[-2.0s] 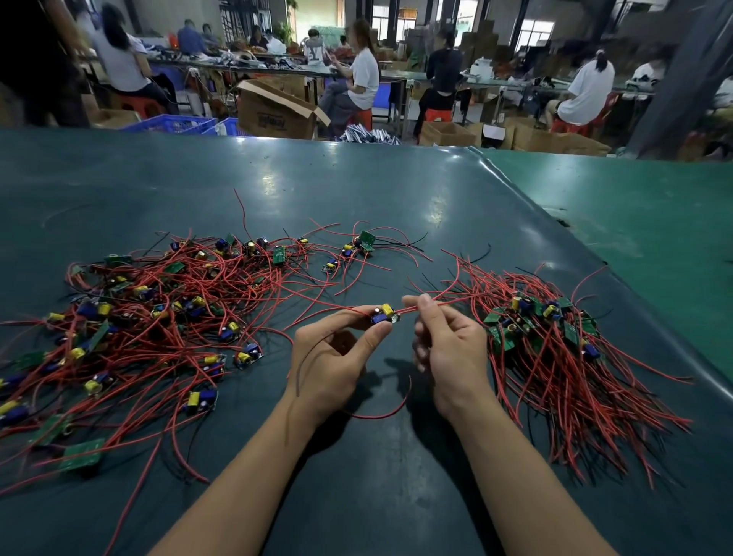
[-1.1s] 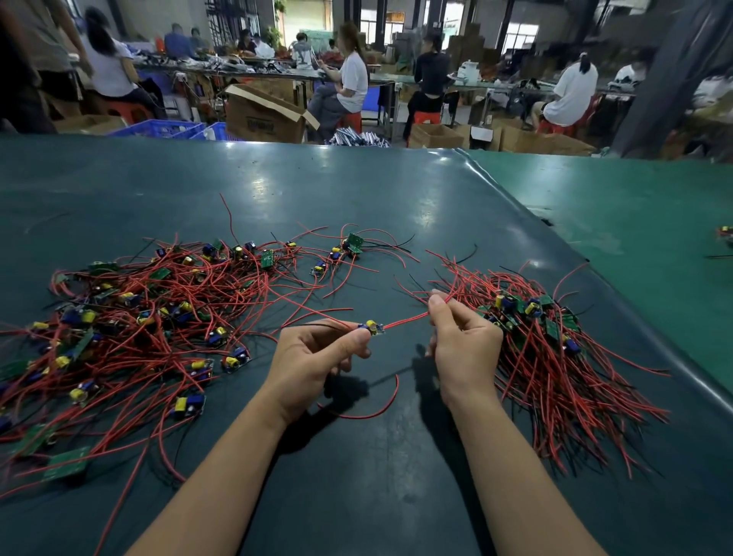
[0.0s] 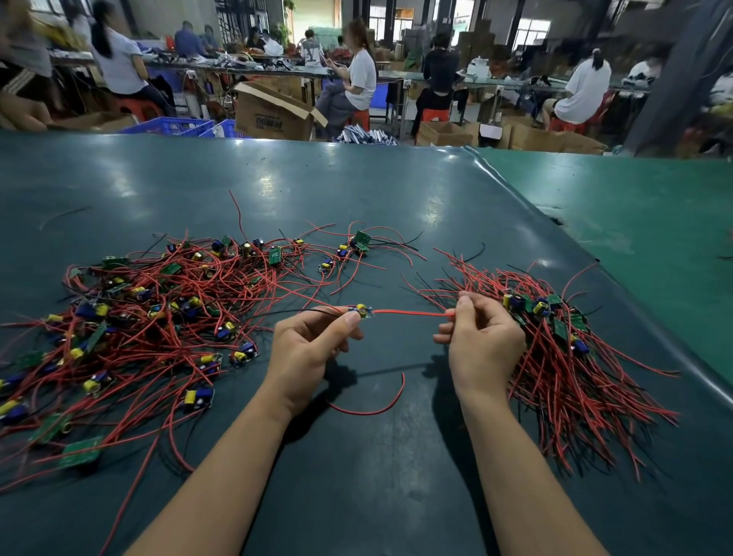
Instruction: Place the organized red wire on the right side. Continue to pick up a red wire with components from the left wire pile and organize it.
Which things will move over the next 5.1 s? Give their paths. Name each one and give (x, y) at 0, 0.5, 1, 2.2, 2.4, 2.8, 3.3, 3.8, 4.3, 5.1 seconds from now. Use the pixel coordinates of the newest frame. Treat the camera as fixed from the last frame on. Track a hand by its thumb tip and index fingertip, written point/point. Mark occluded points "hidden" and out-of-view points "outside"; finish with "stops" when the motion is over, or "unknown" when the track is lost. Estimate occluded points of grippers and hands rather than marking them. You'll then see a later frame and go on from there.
small circuit board with red wires: (362, 311) (271, 206) (375, 314) (372, 344) (371, 345) (360, 342) (341, 303) (425, 291) (502, 301) hidden
left hand: (359, 316)/(361, 320) (294, 204)/(282, 206) (382, 324)/(372, 306) (384, 351)/(368, 338) (382, 353)/(369, 341) (373, 351)/(359, 339) (346, 312)/(335, 290) (305, 296)/(305, 293) (246, 308)/(225, 288) (262, 309)/(261, 305)
right hand: (468, 300)/(457, 298) (413, 306)/(413, 292) (385, 309)/(375, 310) (444, 307)/(436, 307) (446, 308)/(434, 301) (452, 300)/(443, 304) (420, 296)/(438, 290) (424, 289)/(414, 309) (499, 296)/(471, 299) (436, 306)/(422, 308)

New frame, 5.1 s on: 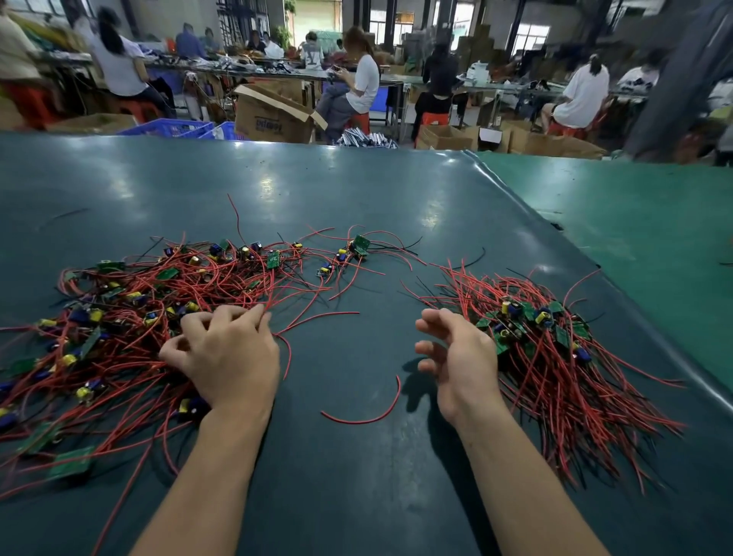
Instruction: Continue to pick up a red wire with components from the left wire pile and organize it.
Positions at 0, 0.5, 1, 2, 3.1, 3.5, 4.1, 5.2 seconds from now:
small circuit board with red wires: hidden (384, 354) (401, 320) (352, 314) (363, 330) (362, 326) (309, 308) (363, 336)
left hand: (259, 315)/(259, 311) (382, 336)/(398, 327) (354, 325)/(355, 303) (353, 330)/(354, 311) (375, 338)/(357, 324) (371, 335)/(354, 321) (315, 297)/(303, 297) (380, 344)/(372, 326)
right hand: (437, 313)/(422, 316) (372, 349)/(361, 326) (411, 309)/(405, 315) (381, 338)/(375, 331) (384, 323)/(379, 329) (377, 330)/(380, 331) (479, 303)/(470, 311) (391, 315)/(392, 316)

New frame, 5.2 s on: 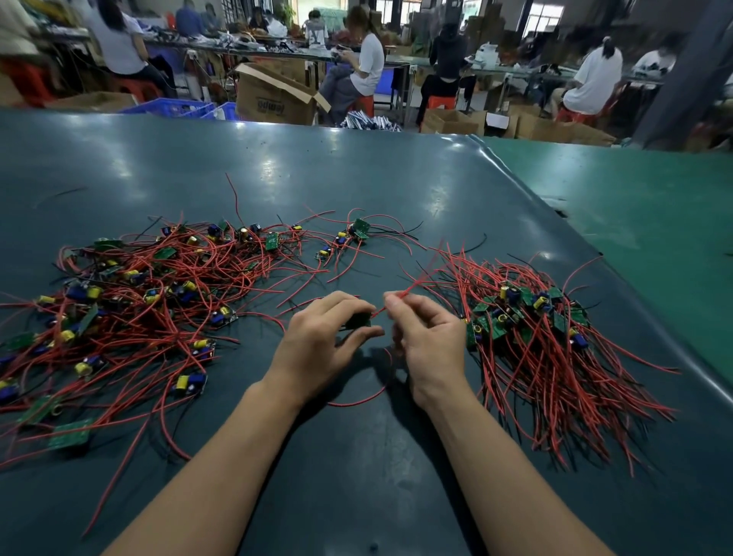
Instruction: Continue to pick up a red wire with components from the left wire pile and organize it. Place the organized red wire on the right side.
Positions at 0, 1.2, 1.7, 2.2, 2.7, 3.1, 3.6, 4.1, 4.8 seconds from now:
small circuit board with red wires: (360, 318) (504, 271) (522, 289) stops
small circuit board with red wires: (220, 315) (220, 315) (220, 315) (220, 315) (225, 319) (222, 315) (258, 261) (389, 286) (367, 301)
left hand: (377, 326)/(369, 308) (276, 273)/(273, 270) (284, 288)/(280, 282) (210, 299)/(193, 298) (220, 298)/(214, 289) (231, 309)/(212, 295) (278, 256)/(279, 250) (390, 324)/(381, 319) (362, 302)/(364, 300)
right hand: (388, 297)/(389, 298) (508, 281)/(497, 281) (473, 284)/(468, 283) (376, 308)/(369, 321) (368, 313)/(364, 325) (366, 315)/(362, 330) (368, 312)/(363, 324) (397, 286)/(385, 286) (411, 280)/(409, 289)

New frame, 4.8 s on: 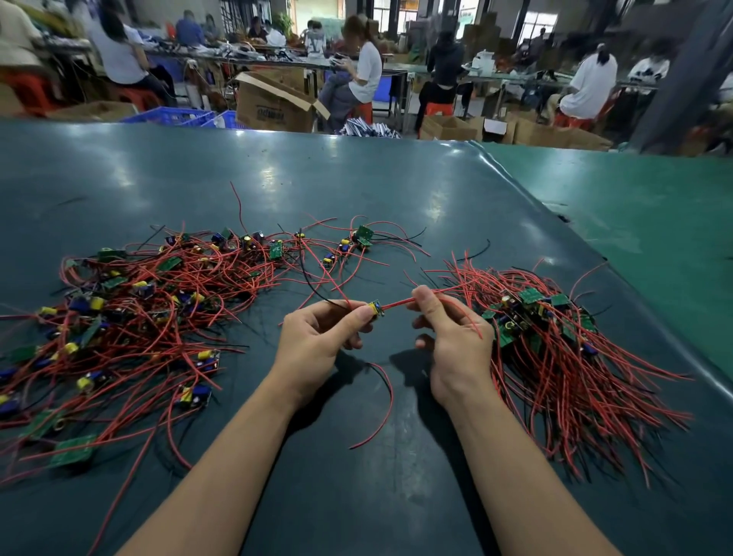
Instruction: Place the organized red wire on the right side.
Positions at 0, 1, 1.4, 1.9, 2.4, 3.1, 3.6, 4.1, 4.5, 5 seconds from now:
small circuit board with red wires: (374, 310) (388, 339) (384, 327) (375, 324) (376, 323) (327, 289) (354, 308) (375, 326) (380, 331) (343, 299)
left hand: (369, 311)/(370, 309) (387, 343)/(382, 338) (379, 328)/(379, 328) (372, 323)/(370, 323) (371, 321)/(370, 321) (313, 279)/(317, 280) (370, 308)/(367, 284) (395, 329)/(373, 317) (400, 334)/(378, 320) (368, 300)/(346, 292)
right hand: (418, 288)/(416, 297) (391, 311)/(381, 314) (441, 289)/(431, 294) (439, 301)/(439, 293) (454, 302)/(453, 282) (411, 316)/(411, 305) (374, 319)/(365, 298) (424, 286)/(419, 295) (496, 281)/(469, 299) (486, 272)/(437, 281)

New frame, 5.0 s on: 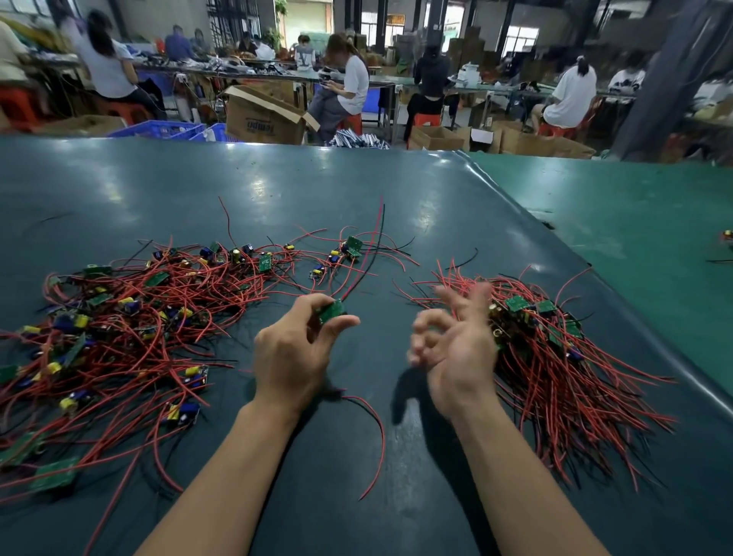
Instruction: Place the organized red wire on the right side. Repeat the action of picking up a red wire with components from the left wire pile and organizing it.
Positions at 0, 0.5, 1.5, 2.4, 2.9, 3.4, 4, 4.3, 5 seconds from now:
small circuit board with red wires: (331, 311) (395, 311) (513, 307) stops
small circuit board with red wires: hidden hidden hidden hidden hidden (400, 304) (333, 316) (333, 318) (372, 316)
left hand: (356, 311)/(334, 303) (337, 317)/(338, 311) (294, 313)/(294, 305) (215, 323)/(200, 292) (235, 292)/(231, 276) (362, 343)/(372, 335) (347, 325)/(334, 292) (333, 335)/(342, 318) (367, 319)/(378, 346)
right hand: (471, 281)/(425, 291) (404, 299)/(399, 326) (464, 307)/(433, 314) (395, 324)/(388, 336) (392, 327)/(387, 340) (390, 322)/(379, 315) (368, 326)/(355, 332) (385, 325)/(382, 312) (384, 319)/(377, 319)

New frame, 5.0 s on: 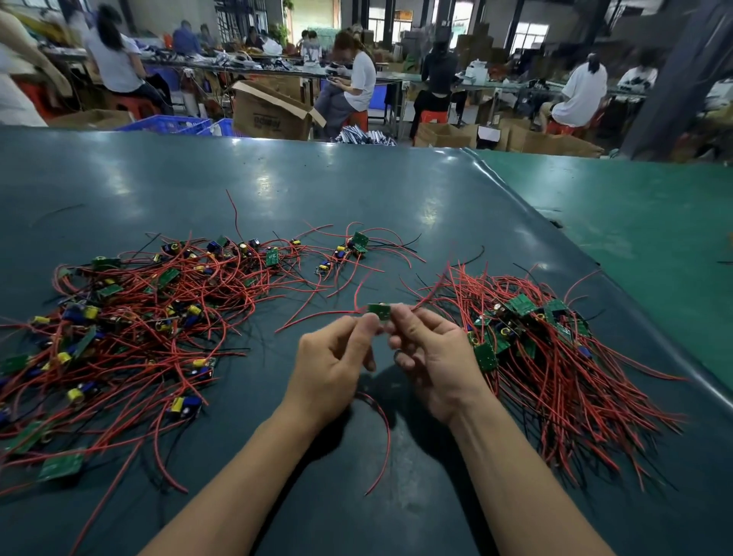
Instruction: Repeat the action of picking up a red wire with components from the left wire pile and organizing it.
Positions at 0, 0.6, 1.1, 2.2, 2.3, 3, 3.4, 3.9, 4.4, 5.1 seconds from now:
small circuit board with red wires: (379, 312) (344, 305) (335, 303) (341, 302) (342, 301) (379, 325) (375, 325) (356, 318) (379, 329) (368, 334)
left hand: (374, 314)/(384, 341) (353, 306)/(352, 309) (343, 300)/(338, 314) (349, 305)/(341, 312) (345, 301)/(338, 309) (360, 322)/(371, 311) (367, 331)/(372, 312) (354, 322)/(352, 307) (368, 334)/(376, 320) (366, 335)/(369, 323)
right hand: (391, 315)/(383, 314) (435, 293)/(433, 305) (446, 297)/(440, 291) (420, 296)/(420, 301) (437, 294)/(436, 302) (381, 313)/(376, 312) (380, 315)/(380, 321) (447, 290)/(447, 285) (391, 319)/(381, 334) (440, 299)/(420, 305)

